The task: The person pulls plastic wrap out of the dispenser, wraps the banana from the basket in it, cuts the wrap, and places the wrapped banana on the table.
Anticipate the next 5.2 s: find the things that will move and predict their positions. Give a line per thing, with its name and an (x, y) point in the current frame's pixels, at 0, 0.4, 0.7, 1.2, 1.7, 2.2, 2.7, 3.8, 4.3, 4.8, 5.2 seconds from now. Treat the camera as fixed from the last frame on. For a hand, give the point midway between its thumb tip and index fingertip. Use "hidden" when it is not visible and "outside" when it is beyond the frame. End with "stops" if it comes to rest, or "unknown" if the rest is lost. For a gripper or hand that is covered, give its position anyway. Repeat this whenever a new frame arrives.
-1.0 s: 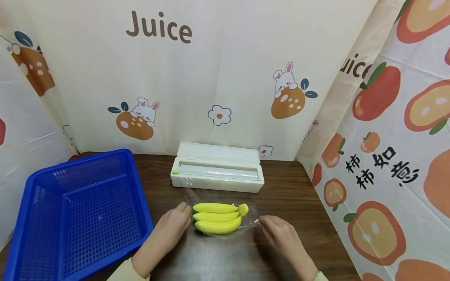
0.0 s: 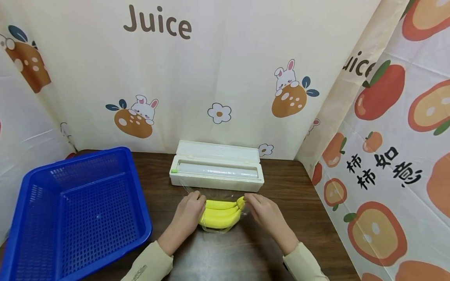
yellow banana bunch: (220, 215) (220, 215) (220, 213) (220, 213) (222, 212) (223, 205) (220, 199) (222, 196) stops
clear plastic wrap sheet: (221, 212) (220, 211) (220, 211) (220, 211) (222, 209) (223, 203) (221, 198) (223, 195) stops
left hand: (203, 205) (203, 209) (206, 211) (205, 222) (208, 217) (208, 204) (205, 191) (203, 186) (201, 183) (200, 183) (205, 187)
right hand: (246, 203) (241, 200) (243, 199) (246, 203) (247, 205) (246, 197) (246, 192) (251, 195) (247, 192) (232, 199) (232, 198)

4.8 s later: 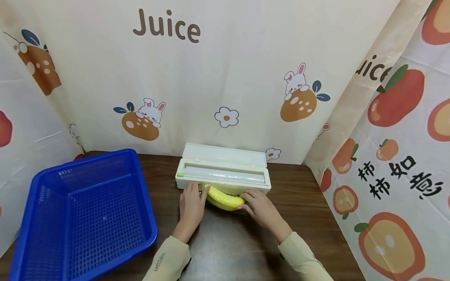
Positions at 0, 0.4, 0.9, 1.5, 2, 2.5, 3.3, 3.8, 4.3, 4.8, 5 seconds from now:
left hand: (206, 187) (212, 192) (214, 192) (216, 194) (216, 193) (216, 194) (214, 192) (212, 191) (205, 189) (188, 182) (183, 180)
right hand: (239, 204) (239, 204) (239, 201) (239, 197) (239, 197) (240, 197) (243, 196) (245, 197) (242, 191) (227, 182) (220, 178)

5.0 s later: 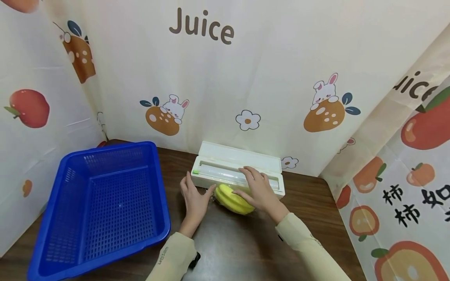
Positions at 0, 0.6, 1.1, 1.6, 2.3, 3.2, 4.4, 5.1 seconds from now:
right hand: (237, 181) (215, 170) (203, 169) (198, 173) (198, 175) (201, 176) (205, 177) (206, 177)

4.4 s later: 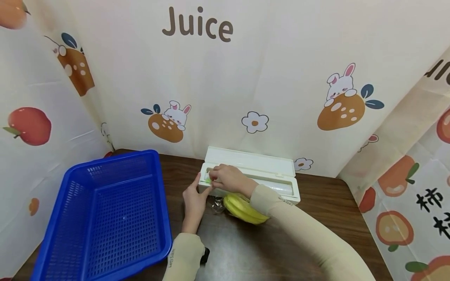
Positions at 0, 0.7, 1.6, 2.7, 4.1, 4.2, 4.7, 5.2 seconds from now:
green slide cutter: (207, 180) (209, 180) (211, 181) (220, 182) stops
left hand: (205, 180) (205, 180) (206, 179) (214, 183) (211, 184) stops
right hand: (211, 184) (212, 185) (215, 185) (223, 186) stops

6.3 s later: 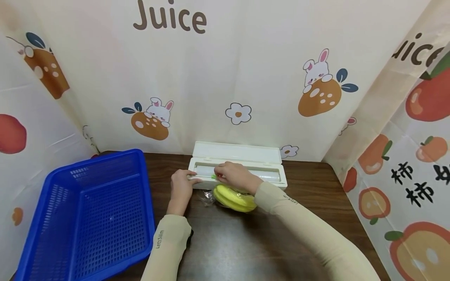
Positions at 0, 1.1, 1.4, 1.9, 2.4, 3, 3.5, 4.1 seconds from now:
green slide cutter: (214, 176) (221, 177) (222, 177) (225, 177) (227, 177) (230, 177) stops
right hand: (217, 180) (225, 180) (226, 180) (228, 180) stops

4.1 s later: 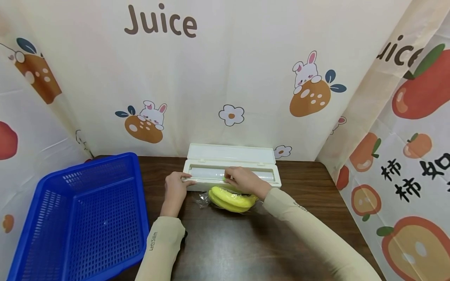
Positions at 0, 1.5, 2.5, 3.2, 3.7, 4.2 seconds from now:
green slide cutter: (226, 179) (235, 180) (250, 181) (252, 181) (255, 181) (257, 182)
right hand: (225, 182) (233, 183) (250, 184) (252, 185) (255, 185) (258, 185)

